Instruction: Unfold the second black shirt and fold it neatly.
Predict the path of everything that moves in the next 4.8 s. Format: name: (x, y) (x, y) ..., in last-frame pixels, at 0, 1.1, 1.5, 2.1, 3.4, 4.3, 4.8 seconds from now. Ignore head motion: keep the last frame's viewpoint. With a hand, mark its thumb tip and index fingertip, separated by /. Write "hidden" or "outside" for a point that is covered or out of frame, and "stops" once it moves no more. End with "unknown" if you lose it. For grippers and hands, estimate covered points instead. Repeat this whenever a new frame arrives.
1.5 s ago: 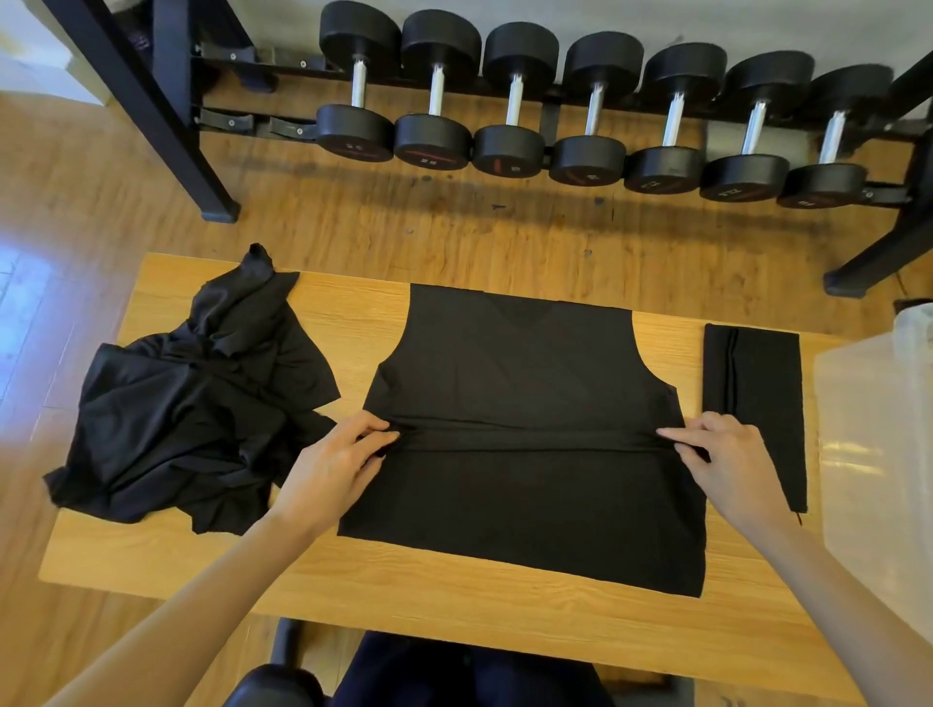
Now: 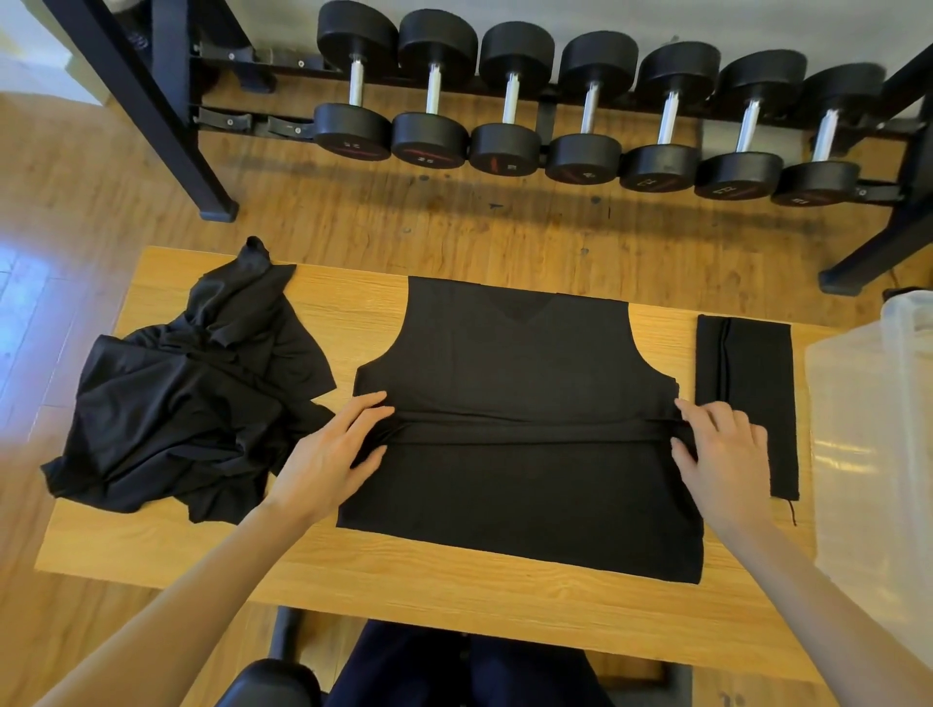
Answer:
black sleeveless shirt: (520, 427) (522, 401) (521, 395) (519, 393) (517, 457) (517, 481) (517, 481)
left hand: (384, 449)/(388, 408) (336, 298)/(344, 308) (364, 300)/(368, 303) (380, 319)/(380, 272) (345, 603)/(366, 583) (484, 460)/(483, 404) (376, 405)/(378, 364)
right hand: (679, 447)/(688, 412) (705, 325)/(713, 325) (679, 306)/(685, 297) (656, 354)/(674, 316) (659, 631)/(643, 602) (531, 474)/(529, 427) (649, 428)/(663, 399)

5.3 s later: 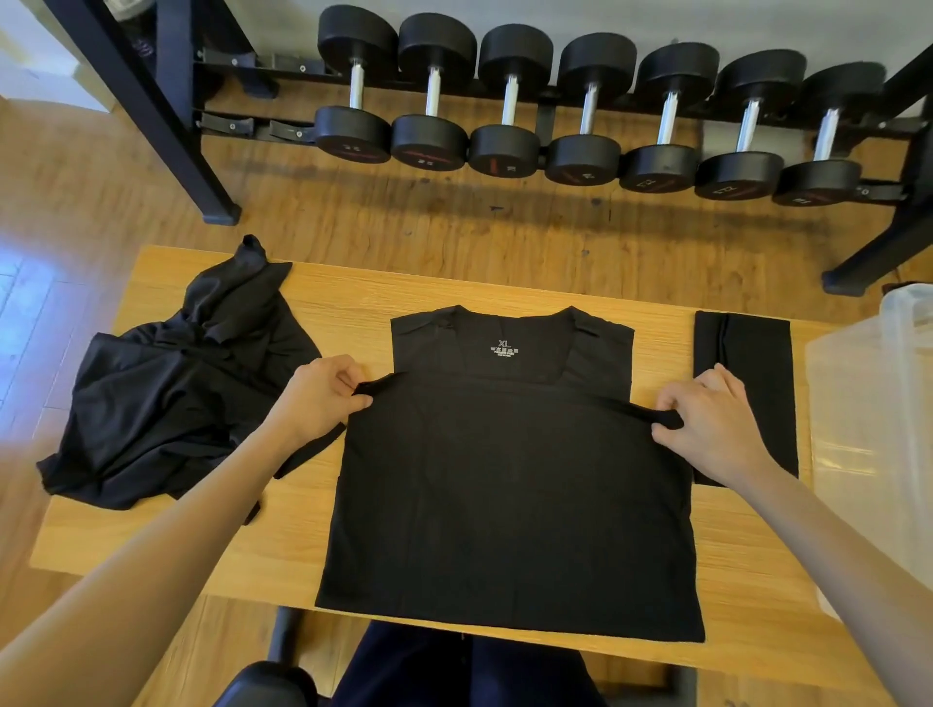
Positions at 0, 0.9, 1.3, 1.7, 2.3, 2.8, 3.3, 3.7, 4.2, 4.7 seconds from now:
black sleeveless shirt: (513, 481) (511, 483) (512, 447) (512, 433) stops
left hand: (369, 401)/(363, 388) (331, 393)/(349, 372) (350, 329)/(357, 319) (356, 312)/(364, 302) (363, 319)/(355, 288) (465, 421)/(456, 367) (449, 492)/(441, 433) (408, 522)/(386, 465) (447, 380)/(417, 319) (434, 389)/(399, 316)
right hand: (648, 423)/(658, 414) (715, 412)/(712, 403) (679, 337)/(681, 334) (668, 319)/(670, 319) (646, 338)/(669, 304) (580, 395)/(613, 361) (510, 499)/(536, 451) (598, 524)/(637, 486) (572, 382)/(592, 341) (617, 361)/(653, 329)

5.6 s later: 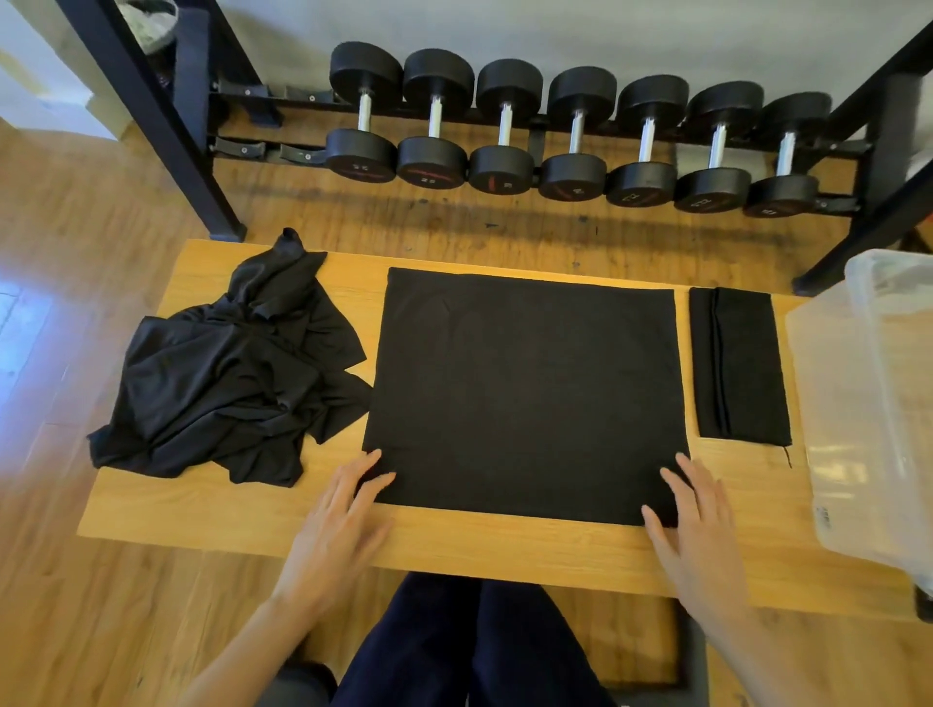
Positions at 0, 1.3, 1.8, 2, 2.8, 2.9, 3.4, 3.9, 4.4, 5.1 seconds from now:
black sleeveless shirt: (529, 394) (534, 361) (534, 353) (535, 348) (536, 334) (537, 335) (535, 333) (552, 348) (557, 358) (563, 373)
left hand: (389, 519)/(389, 477) (390, 366)/(399, 358) (413, 371)/(405, 361) (453, 368)/(447, 365) (561, 400)/(558, 383) (562, 400)/(559, 385) (562, 409)/(568, 390) (541, 352)/(548, 345) (544, 381)/(542, 373) (552, 395)/(551, 390)
right hand: (643, 513)/(662, 477) (676, 389)/(664, 384) (664, 368)/(666, 373) (646, 371)/(644, 362) (571, 394)/(552, 389) (570, 396)/(552, 392) (563, 396)/(551, 383) (582, 422)/(586, 390) (604, 427)/(614, 397) (630, 442)/(640, 413)

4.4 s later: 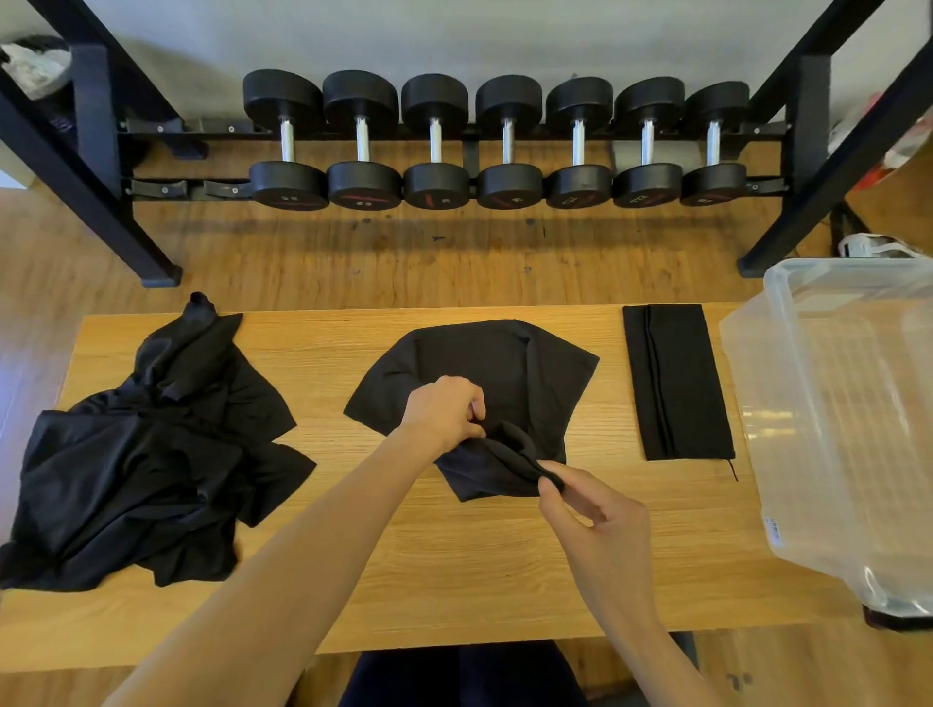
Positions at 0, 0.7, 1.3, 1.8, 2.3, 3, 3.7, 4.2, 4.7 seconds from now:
black sleeveless shirt: (493, 402) (500, 416) (504, 415) (489, 412) (496, 357) (495, 372) (502, 556) (489, 553) (490, 470)
left hand: (484, 426)/(481, 417) (494, 439)/(492, 435) (479, 426)/(488, 422) (432, 343)/(435, 342) (355, 248)/(354, 240) (343, 266)/(359, 237) (308, 523)/(316, 504) (382, 451)/(378, 450) (413, 341)/(414, 344)
right hand: (535, 489)/(538, 461) (563, 501)/(566, 475) (581, 508)/(584, 483) (594, 482)/(596, 459) (650, 331)/(632, 302) (702, 301)/(678, 259) (725, 523)/(702, 522) (624, 452)/(610, 453) (570, 341)/(563, 337)

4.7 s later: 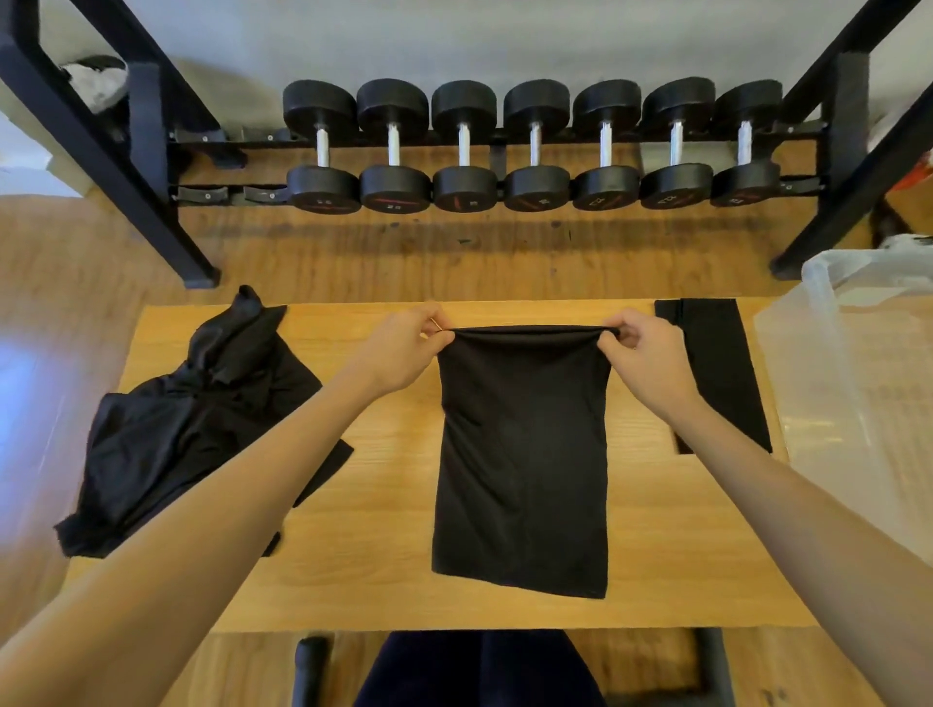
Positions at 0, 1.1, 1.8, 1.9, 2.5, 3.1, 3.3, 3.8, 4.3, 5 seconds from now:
black sleeveless shirt: (522, 458) (525, 409) (525, 409) (525, 409) (525, 409) (525, 409) (525, 409) (525, 409) (527, 404) (524, 384)
left hand: (450, 330)/(451, 332) (465, 332)/(467, 303) (468, 421)/(461, 378) (466, 440)/(457, 397) (493, 501)/(487, 449) (500, 535)/(495, 481) (478, 543)/(478, 489) (462, 528)/(463, 519) (462, 498)/(462, 482) (459, 453)/(461, 450)
right hand: (604, 331)/(596, 328) (536, 338)/(533, 303) (511, 413)/(519, 369) (514, 425)/(523, 381) (517, 491)/(526, 444) (533, 531)/(541, 479) (562, 540)/(571, 488) (574, 538)/(571, 505) (550, 527)/(545, 480) (592, 442)/(587, 436)

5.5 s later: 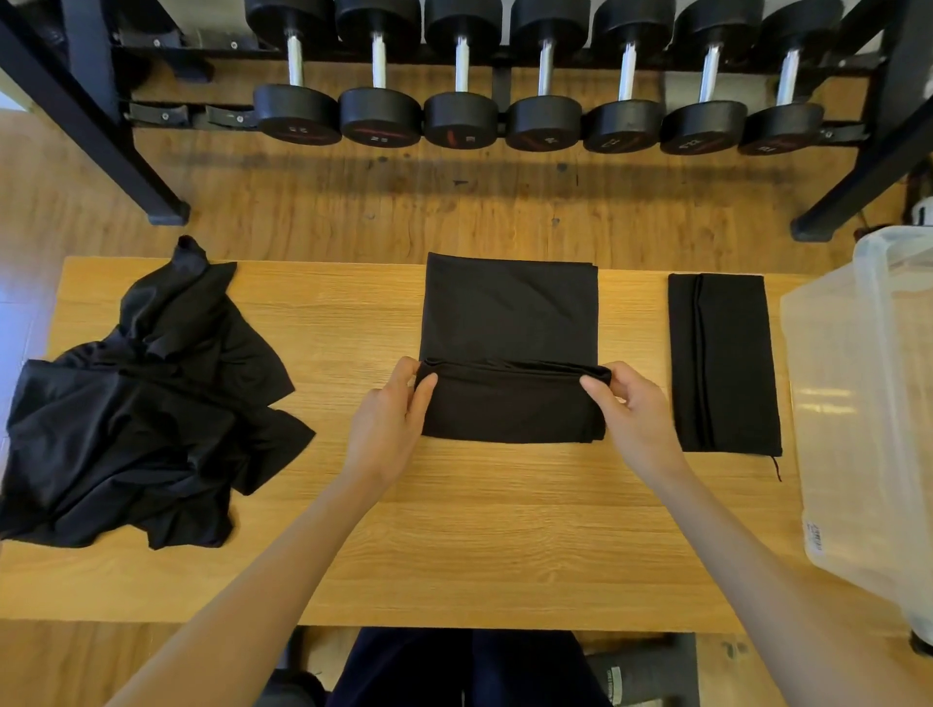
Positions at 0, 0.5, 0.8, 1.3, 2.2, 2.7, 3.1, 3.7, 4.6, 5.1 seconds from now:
black sleeveless shirt: (512, 353) (511, 376) (512, 374) (511, 373) (511, 373) (511, 373) (512, 378) (510, 391) (509, 430) (511, 430)
left hand: (431, 378)/(427, 382) (432, 392)/(419, 391) (431, 389)/(421, 398) (422, 384)/(410, 375) (485, 435)/(479, 381) (449, 327)/(426, 279) (456, 295)/(432, 270) (440, 339)/(440, 330) (449, 469)/(450, 445) (489, 449)/(485, 394)
right hand: (586, 376)/(579, 385) (585, 383)/(595, 380) (585, 378)/(596, 375) (591, 376)/(613, 373) (520, 437)/(533, 386) (585, 323)/(594, 297) (573, 305)/(585, 288) (586, 354)/(583, 342) (607, 445)/(596, 429) (575, 374)/(577, 393)

